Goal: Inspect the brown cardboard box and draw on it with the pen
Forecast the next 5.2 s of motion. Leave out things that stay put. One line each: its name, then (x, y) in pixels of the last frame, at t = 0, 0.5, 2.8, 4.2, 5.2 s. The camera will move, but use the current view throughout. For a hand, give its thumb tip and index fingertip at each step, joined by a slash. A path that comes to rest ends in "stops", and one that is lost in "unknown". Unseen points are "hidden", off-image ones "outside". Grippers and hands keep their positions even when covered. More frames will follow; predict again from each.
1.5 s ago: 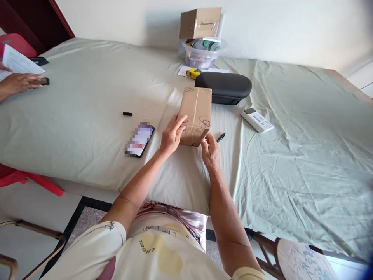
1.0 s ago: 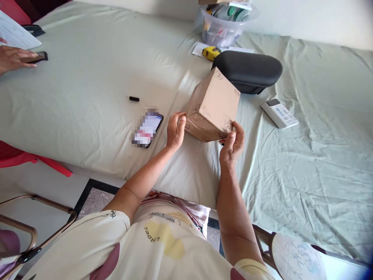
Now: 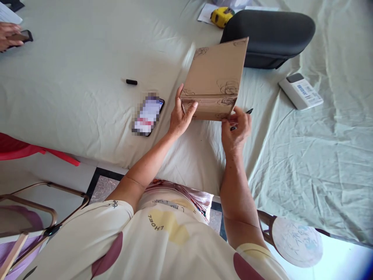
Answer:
brown cardboard box with pen scribbles: (214, 80) (227, 80) (207, 71) (219, 95) (214, 91)
left hand: (196, 101)/(184, 84) (198, 104)/(191, 91) (196, 101)/(177, 90) (210, 114)/(197, 102) (192, 106)/(181, 96)
right hand: (224, 119)/(229, 108) (240, 117)/(249, 109) (219, 119)/(225, 107) (217, 117)/(238, 109) (236, 116)/(247, 105)

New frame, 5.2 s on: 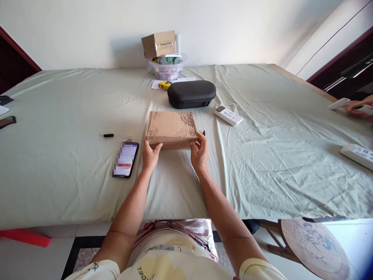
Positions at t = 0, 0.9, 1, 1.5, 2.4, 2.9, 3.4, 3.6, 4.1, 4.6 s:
brown cardboard box with pen scribbles: (171, 129) (172, 127) (173, 128) (175, 128) (173, 130) (172, 128) (169, 127) (167, 127) (165, 126) (169, 126)
left hand: (160, 142)/(150, 136) (167, 144)/(148, 139) (169, 145)/(148, 139) (169, 144)/(149, 139) (163, 147)/(161, 134) (170, 149)/(168, 139) (164, 146)/(162, 137) (160, 145)/(159, 135) (150, 142)/(148, 135) (148, 143)/(149, 138)
right hand: (192, 142)/(196, 133) (184, 146)/(197, 132) (181, 146)/(199, 132) (181, 145)/(201, 132) (173, 157)/(169, 147) (182, 150)/(178, 140) (188, 145)/(187, 137) (186, 145)/(184, 141) (187, 144)/(185, 142) (188, 145)/(186, 140)

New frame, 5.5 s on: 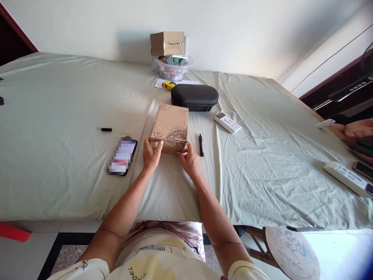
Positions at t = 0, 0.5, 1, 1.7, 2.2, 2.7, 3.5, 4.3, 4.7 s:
brown cardboard box with pen scribbles: (170, 129) (170, 128) (174, 128) (169, 128) (167, 128) (171, 129) (179, 131) (176, 130) (175, 129)
left hand: (161, 140)/(153, 137) (157, 139)/(154, 136) (173, 150)/(155, 133) (164, 142)/(149, 131) (156, 141)/(141, 132) (156, 140)/(150, 129) (162, 142)/(164, 139) (156, 138)/(150, 130) (159, 146)/(151, 138)
right hand: (179, 152)/(182, 142) (183, 150)/(186, 138) (177, 150)/(192, 137) (181, 150)/(184, 142) (174, 155)/(173, 148) (166, 162)/(160, 155) (173, 154)/(174, 141) (189, 147)/(203, 135) (186, 150)/(193, 138)

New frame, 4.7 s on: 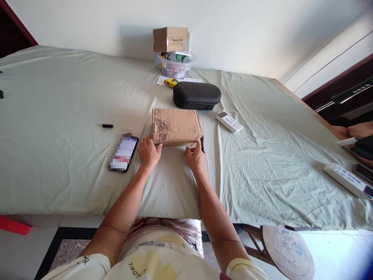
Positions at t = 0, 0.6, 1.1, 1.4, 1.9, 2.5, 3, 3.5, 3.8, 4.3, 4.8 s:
left hand: (161, 144)/(153, 136) (166, 142)/(151, 138) (166, 140)/(152, 140) (151, 138)/(150, 140) (148, 137)/(150, 137) (151, 143)/(152, 142) (158, 145)/(153, 142) (167, 142)/(149, 130) (165, 140)/(149, 129) (158, 138)/(154, 131) (164, 143)/(166, 132)
right hand: (187, 148)/(195, 137) (183, 148)/(192, 143) (185, 145)/(203, 134) (202, 143)/(206, 136) (200, 143)/(201, 140) (189, 149)/(192, 144) (189, 149)/(193, 142) (182, 147)/(203, 134) (185, 145)/(203, 134) (199, 144)/(199, 137) (192, 145)/(193, 135)

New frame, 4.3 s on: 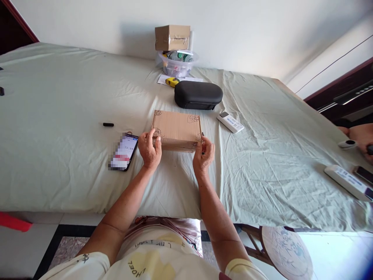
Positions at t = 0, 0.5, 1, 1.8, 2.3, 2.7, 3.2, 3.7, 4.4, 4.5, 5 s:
brown cardboard box with pen scribbles: (177, 130) (177, 128) (177, 127) (176, 127) (173, 126) (176, 125) (175, 124) (173, 124) (178, 121) (179, 121) (174, 122)
left hand: (158, 137)/(155, 130) (165, 142)/(166, 131) (172, 148)/(179, 137) (169, 148)/(176, 136) (178, 150)/(172, 135) (173, 146)/(171, 135) (165, 141)/(167, 133) (161, 139)/(163, 131) (162, 138)/(159, 132) (162, 139)/(159, 134) (167, 141)/(159, 135)
right hand: (200, 143)/(200, 137) (192, 145)/(194, 134) (184, 148)/(182, 136) (191, 147)/(189, 138) (175, 156)/(170, 146) (179, 151)/(174, 142) (191, 146)/(194, 133) (190, 147)/(191, 136) (197, 142)/(200, 134) (197, 142)/(200, 134) (182, 147)/(182, 140)

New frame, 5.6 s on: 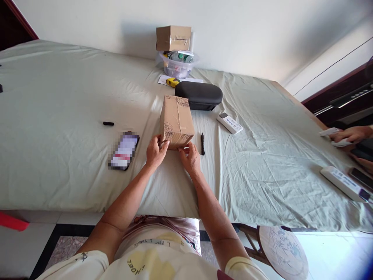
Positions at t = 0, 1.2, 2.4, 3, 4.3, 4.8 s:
left hand: (167, 141)/(162, 137) (167, 138)/(159, 133) (162, 136)/(158, 130) (160, 134)/(159, 130) (157, 136)/(158, 131) (158, 140)/(162, 137)
right hand: (181, 149)/(182, 143) (193, 145)/(190, 142) (190, 145)/(191, 142) (184, 151)/(187, 152) (196, 144)/(197, 142) (183, 149)/(185, 147)

